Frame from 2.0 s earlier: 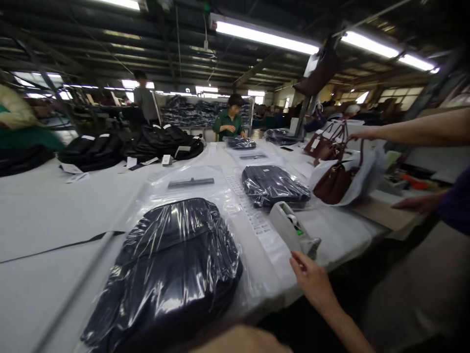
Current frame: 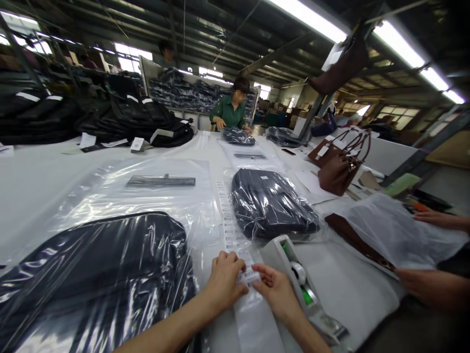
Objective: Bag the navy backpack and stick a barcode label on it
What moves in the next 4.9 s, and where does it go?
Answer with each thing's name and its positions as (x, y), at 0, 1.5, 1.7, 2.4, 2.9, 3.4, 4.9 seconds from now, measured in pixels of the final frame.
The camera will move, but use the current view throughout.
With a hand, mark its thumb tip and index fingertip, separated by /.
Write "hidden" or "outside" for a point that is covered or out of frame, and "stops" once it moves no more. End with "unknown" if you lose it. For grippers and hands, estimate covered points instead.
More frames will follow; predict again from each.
small white barcode label: (249, 276) (250, 278) (249, 281) (174, 270) (93, 258) (105, 262) (105, 264)
left hand: (246, 289)/(246, 274) (245, 280)/(242, 288) (243, 282)/(243, 289) (246, 289)/(250, 274) (71, 335)/(100, 286) (79, 336)/(107, 284) unknown
right hand: (252, 284)/(250, 268) (250, 281)/(249, 283) (254, 283)/(251, 282) unknown

